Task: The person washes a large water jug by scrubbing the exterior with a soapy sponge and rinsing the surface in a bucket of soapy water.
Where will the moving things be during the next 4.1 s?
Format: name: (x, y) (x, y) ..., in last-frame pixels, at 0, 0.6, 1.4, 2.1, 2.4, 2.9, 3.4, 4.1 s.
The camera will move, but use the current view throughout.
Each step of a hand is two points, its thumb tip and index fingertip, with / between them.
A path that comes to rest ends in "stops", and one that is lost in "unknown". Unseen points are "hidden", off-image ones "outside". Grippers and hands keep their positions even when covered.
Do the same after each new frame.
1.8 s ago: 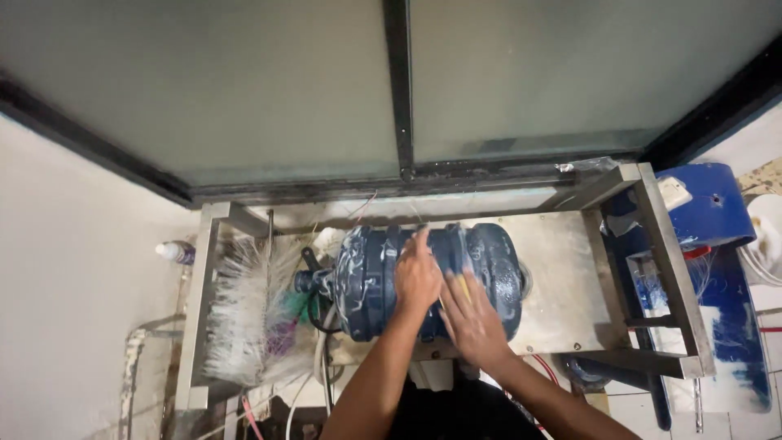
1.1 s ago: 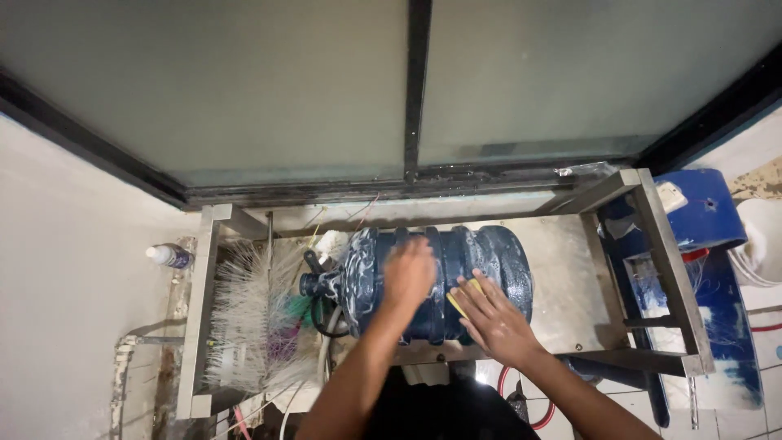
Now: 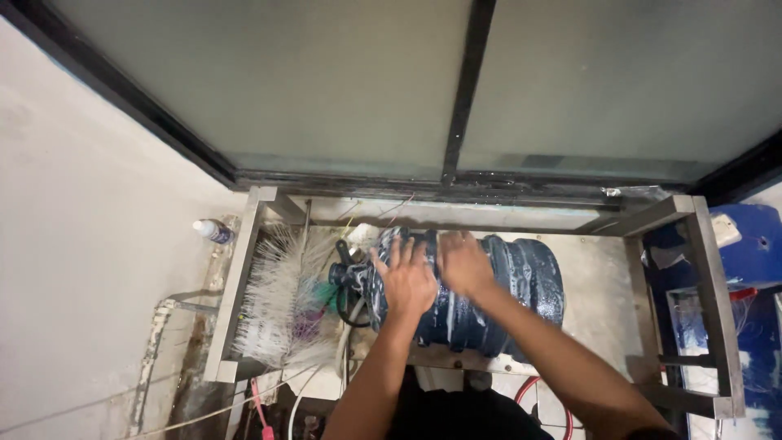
large blue water jug: (455, 291) (450, 293) (454, 288) (455, 292) (454, 293) (455, 293) (453, 292) (469, 278)
yellow sponge: (453, 244) (446, 247) (442, 298) (438, 258) (413, 261) (418, 253) (409, 238) (380, 284)
left hand: (428, 264)/(424, 242) (411, 263)/(413, 243) (396, 258)/(395, 236) (392, 259)/(393, 238) (390, 257)/(389, 237) (388, 260)/(384, 237) (383, 259)/(379, 238) (377, 274)/(372, 253)
right hand: (443, 256)/(447, 242) (439, 256)/(453, 255) (431, 320)/(423, 284) (423, 282)/(422, 254) (401, 286)/(401, 259) (405, 270)/(408, 244) (392, 244)/(403, 230) (375, 304)/(365, 278)

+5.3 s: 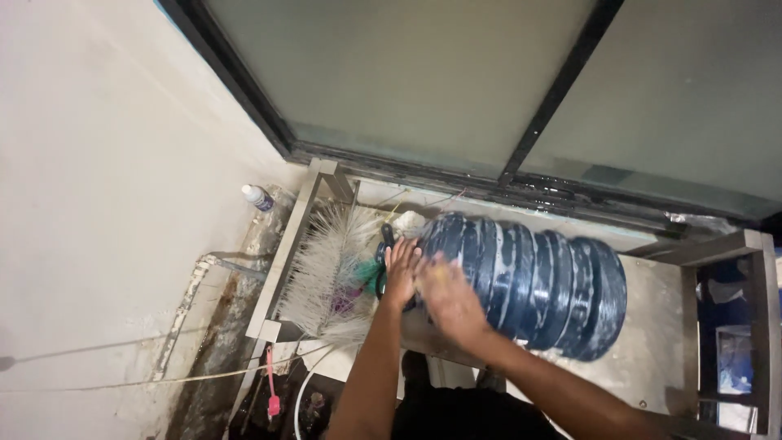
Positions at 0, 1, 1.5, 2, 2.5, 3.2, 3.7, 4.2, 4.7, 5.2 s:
large blue water jug: (513, 284) (516, 295) (518, 297) (518, 304) (512, 292) stops
yellow sponge: (436, 275) (459, 239) (446, 232) (481, 249) (479, 294) (487, 280) (522, 317) (513, 294) (482, 259) (479, 243)
left hand: (416, 252)/(416, 238) (438, 239)/(432, 228) (430, 242)/(419, 229) (455, 254)/(441, 235) (463, 255)/(439, 225) (462, 248)/(441, 222) (463, 248)/(444, 221) (462, 252)/(442, 225) (462, 257)/(441, 228) (456, 254)/(442, 232)
right hand: (429, 292)/(423, 263) (447, 245)/(451, 234) (436, 238)/(437, 238) (470, 252)/(474, 246) (475, 313)/(472, 280) (473, 302)/(474, 276) (504, 328)/(501, 303) (499, 304)/(506, 272) (478, 274)/(472, 256) (467, 250)/(471, 243)

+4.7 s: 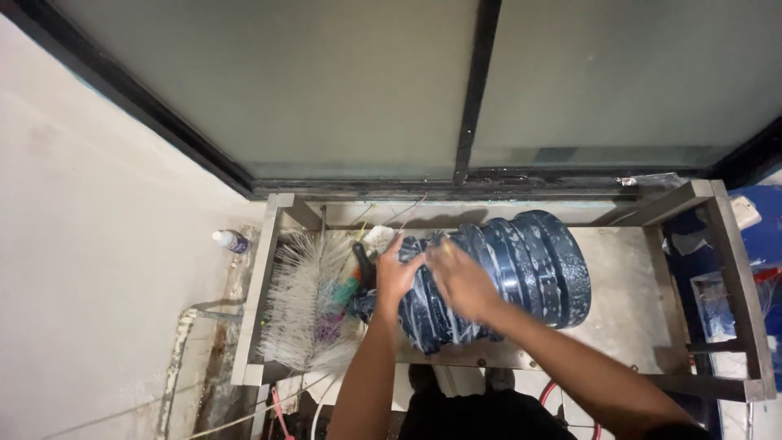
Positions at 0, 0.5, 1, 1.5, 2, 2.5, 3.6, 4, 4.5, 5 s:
yellow sponge: (441, 255) (439, 240) (485, 266) (484, 310) (502, 243) (549, 273) (530, 277) (498, 225) (503, 223) (512, 235)
left hand: (425, 257)/(401, 234) (419, 256)/(402, 237) (465, 244)/(445, 222) (459, 244)/(445, 225) (468, 253)/(443, 228) (472, 262)/(447, 231) (475, 261)/(448, 233) (474, 266)/(447, 236) (475, 274)/(447, 242) (474, 279)/(449, 244)
right hand: (440, 271)/(433, 255) (428, 249)/(433, 242) (475, 292)/(469, 266) (484, 326)/(478, 304) (490, 258)/(497, 233) (534, 287)/(544, 260) (516, 293)/(516, 263) (482, 224)/(489, 224) (492, 229)/(490, 217) (506, 244)/(503, 226)

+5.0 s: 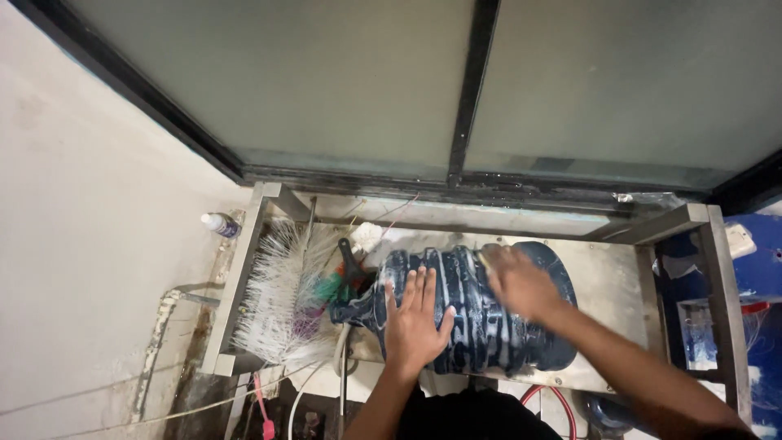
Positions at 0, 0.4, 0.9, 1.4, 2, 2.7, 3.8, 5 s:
yellow sponge: (496, 260) (475, 257) (472, 250) (458, 254) (447, 256) (423, 252) (421, 251) (463, 257)
left hand: (450, 307)/(427, 269) (449, 305)/(426, 268) (448, 305)/(423, 267) (440, 313)/(423, 274) (430, 309)/(423, 291) (414, 313)/(413, 300) (406, 305)/(402, 298) (411, 291)/(406, 272)
right hand: (489, 269)/(489, 250) (464, 265)/(469, 257) (460, 253)/(467, 255) (446, 255)/(449, 249) (435, 266)/(438, 253) (407, 254)/(413, 249) (406, 254)/(413, 254) (454, 263)/(457, 251)

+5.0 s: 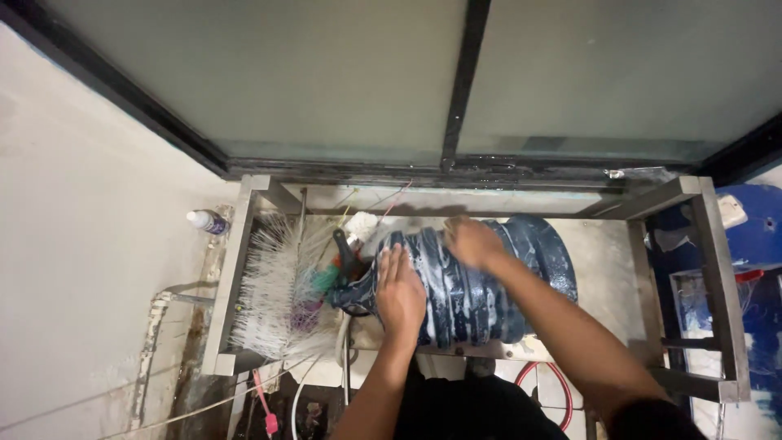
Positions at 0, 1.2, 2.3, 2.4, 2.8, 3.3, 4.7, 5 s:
large blue water jug: (464, 284) (467, 285) (476, 286) (480, 284) (484, 281) (478, 278) (481, 289) (481, 287)
yellow sponge: (458, 232) (500, 295) (513, 297) (518, 326) (551, 295) (584, 265) (526, 228) (524, 244)
left hand: (410, 268)/(403, 250) (413, 261)/(406, 247) (459, 270)/(439, 234) (461, 271)/(441, 235) (464, 270)/(444, 234) (462, 279)/(442, 240) (526, 275)/(489, 245) (525, 275)/(489, 248)
right hand: (450, 239)/(452, 227) (491, 309)/(494, 272) (503, 309)/(519, 290) (504, 330)/(523, 314) (537, 308)/(549, 287) (577, 272)/(583, 255) (529, 229)/(514, 226) (526, 254)/(515, 240)

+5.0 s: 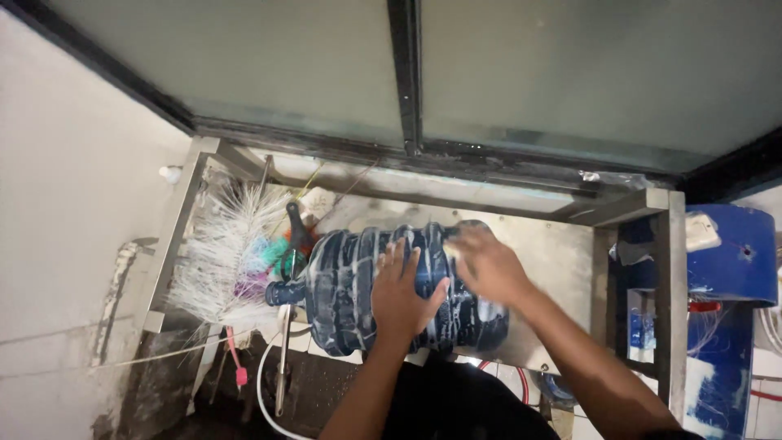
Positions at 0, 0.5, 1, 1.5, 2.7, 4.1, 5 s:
large blue water jug: (398, 290) (403, 291) (401, 286) (395, 283) (403, 283) (374, 292) (368, 299)
yellow sponge: (459, 247) (457, 218) (480, 253) (483, 280) (513, 310) (484, 273) (459, 259)
left hand: (446, 282)/(414, 249) (436, 280)/(413, 251) (451, 285)/(424, 243) (453, 264)/(428, 228) (466, 267)/(437, 225) (284, 282)/(311, 274) (420, 301)/(403, 262)
right hand: (459, 258)/(452, 241) (453, 225)/(449, 211) (479, 269)/(468, 249) (476, 301)/(469, 281) (501, 321)/(519, 308) (456, 291)/(479, 254) (464, 270)/(457, 256)

